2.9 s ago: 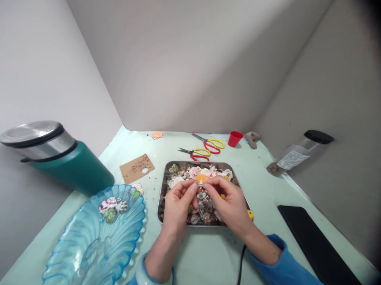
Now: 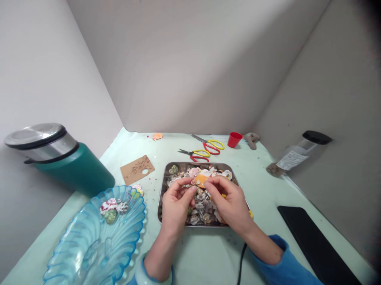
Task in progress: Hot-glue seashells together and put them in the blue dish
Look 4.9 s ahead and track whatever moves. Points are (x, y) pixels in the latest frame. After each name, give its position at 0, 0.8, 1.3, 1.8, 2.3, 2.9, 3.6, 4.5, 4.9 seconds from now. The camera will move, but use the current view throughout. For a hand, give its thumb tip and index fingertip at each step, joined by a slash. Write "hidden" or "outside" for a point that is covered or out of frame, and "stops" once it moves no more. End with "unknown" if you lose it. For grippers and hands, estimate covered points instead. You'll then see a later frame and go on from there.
small white glued seashell cluster: (202, 186) (202, 185) (201, 184) (201, 185) (204, 183) (202, 184) (201, 186) (213, 182) hidden
left hand: (197, 186)/(193, 182) (199, 186)/(195, 186) (198, 185)/(194, 181) (197, 185)/(196, 179) (195, 183)/(192, 183) (192, 183)/(188, 178) (197, 186)/(198, 183) (201, 190)/(200, 187) (196, 187)/(195, 185)
right hand: (207, 183)/(206, 188) (207, 183)/(205, 187) (206, 184)/(205, 188) (205, 185)/(205, 190) (208, 183)/(207, 186) (207, 183)/(207, 187) (208, 185)/(206, 189) (221, 186)/(218, 184) (230, 208)/(230, 200)

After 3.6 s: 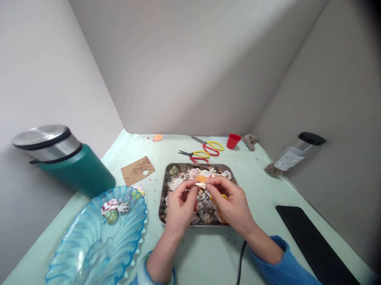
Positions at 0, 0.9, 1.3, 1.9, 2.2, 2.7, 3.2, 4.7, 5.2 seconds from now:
yellow hot glue gun: (224, 197) (224, 197) (223, 197) (239, 197) (225, 206) (222, 205) (222, 205) (222, 208) (222, 208)
small white glued seashell cluster: (201, 185) (213, 181) hidden hidden hidden hidden hidden hidden hidden
tiny brownish seashell: (197, 184) (201, 187) (197, 184) (188, 180) stops
left hand: (198, 186)/(199, 183) (201, 189)/(200, 187) (197, 186)/(195, 185) (189, 181)/(187, 181) stops
right hand: (208, 185)/(206, 188) (221, 185)/(218, 183) (229, 207)/(229, 199) (224, 205)/(214, 194) (210, 219)/(204, 211) (208, 217)/(200, 210) stops

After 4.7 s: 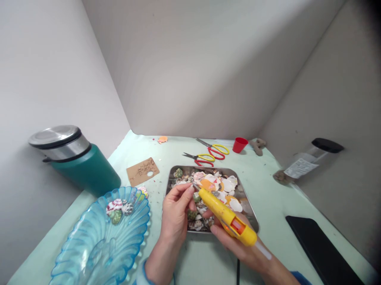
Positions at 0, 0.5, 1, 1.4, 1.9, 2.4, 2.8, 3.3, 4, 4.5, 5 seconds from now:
yellow hot glue gun: (227, 216) (228, 216) (228, 216) (228, 215) (228, 215) (228, 216) (228, 216) (227, 217) (247, 202) (236, 184) (233, 186)
tiny brownish seashell: (193, 184) (194, 184) (193, 184) (193, 184) (193, 184) (193, 184) (193, 184) (193, 185) (194, 186) (206, 193) (207, 196)
left hand: (193, 187)/(192, 186) (193, 187)/(192, 186) (192, 187)/(191, 185) (193, 186)/(192, 185) (193, 186)/(192, 185) (194, 187)/(193, 185) (192, 186)/(192, 185) (193, 186)/(193, 185) (193, 187)/(193, 185) (206, 194)/(206, 193) (206, 195)/(207, 193)
right hand: (212, 225)/(203, 216) (212, 226)/(204, 216) (212, 225)/(204, 215) (212, 225)/(204, 215) (212, 225)/(204, 215) (213, 225)/(204, 215) (213, 225)/(205, 216) (213, 226)/(204, 217) (221, 206)/(215, 197) (216, 190)/(216, 186) (215, 196)/(215, 191)

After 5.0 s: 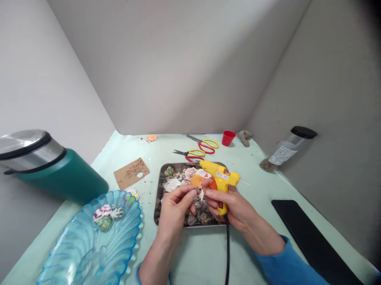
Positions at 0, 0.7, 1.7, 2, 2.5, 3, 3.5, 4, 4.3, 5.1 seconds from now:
small white glued seashell cluster: (202, 194) (206, 195) (204, 193) (203, 192) (203, 194) (203, 195) (203, 195) (205, 200) (205, 202) (206, 196)
left hand: (196, 190)/(198, 188) (198, 193)/(202, 187) (199, 194)/(203, 191) (198, 195)/(203, 190) (200, 194)/(203, 191) (202, 194)/(198, 186) (200, 191)/(199, 187) (204, 196)/(202, 196) (204, 195)/(204, 194) (192, 189)/(192, 189)
right hand: (204, 190)/(205, 186) (207, 194)/(208, 189) (203, 193)/(205, 188) (203, 192)/(206, 189) (203, 192)/(206, 189) (202, 195)/(205, 189) (203, 194)/(205, 191) (205, 198)/(203, 191) (205, 199)/(203, 193) (205, 193)/(206, 188)

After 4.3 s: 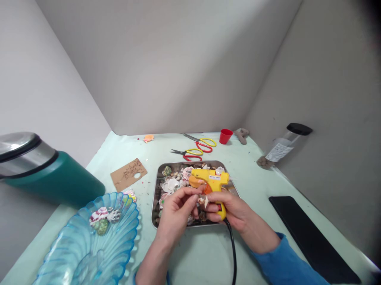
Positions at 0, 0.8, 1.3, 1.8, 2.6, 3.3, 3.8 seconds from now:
yellow hot glue gun: (214, 180) (218, 178) (221, 178) (225, 179) (216, 179) stops
small white glued seashell cluster: (203, 201) (204, 195) (207, 194) (209, 195) (199, 193) (199, 196) (199, 198)
tiny pale seashell: hidden hidden hidden (198, 196) (190, 188) (196, 192) (196, 193)
left hand: (202, 195)/(202, 193) (189, 189)/(190, 189) (197, 217)/(201, 219) (202, 201)/(197, 197) (193, 190)/(190, 186) (199, 193)/(194, 191) (200, 195)/(195, 190)
right hand: (203, 199)/(201, 193) (203, 192)/(204, 187) (206, 191)/(207, 185) (208, 192)/(209, 185) (199, 190)/(201, 184) (199, 192)/(200, 186) (200, 195)/(200, 188)

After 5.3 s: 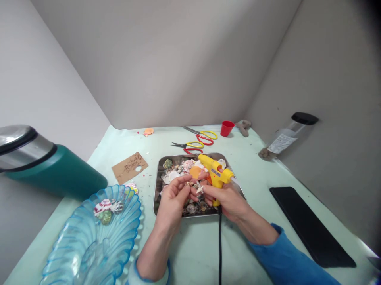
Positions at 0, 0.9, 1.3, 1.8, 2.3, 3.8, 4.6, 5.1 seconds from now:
yellow hot glue gun: (216, 173) (218, 173) (226, 169) (228, 170) (222, 171) stops
small white glued seashell cluster: (199, 188) (200, 188) (207, 182) (209, 181) (204, 184) stops
left hand: (195, 185)/(194, 178) (191, 181)/(191, 182) (199, 192)/(203, 194) (196, 185)/(197, 186) (203, 182)/(201, 182) (201, 184)/(199, 183) (200, 185)/(199, 182) (202, 187)/(201, 182)
right hand: (200, 187)/(200, 180) (203, 184)/(203, 177) (209, 178)/(210, 172) (210, 180)/(212, 173) (205, 182)/(206, 175) stops

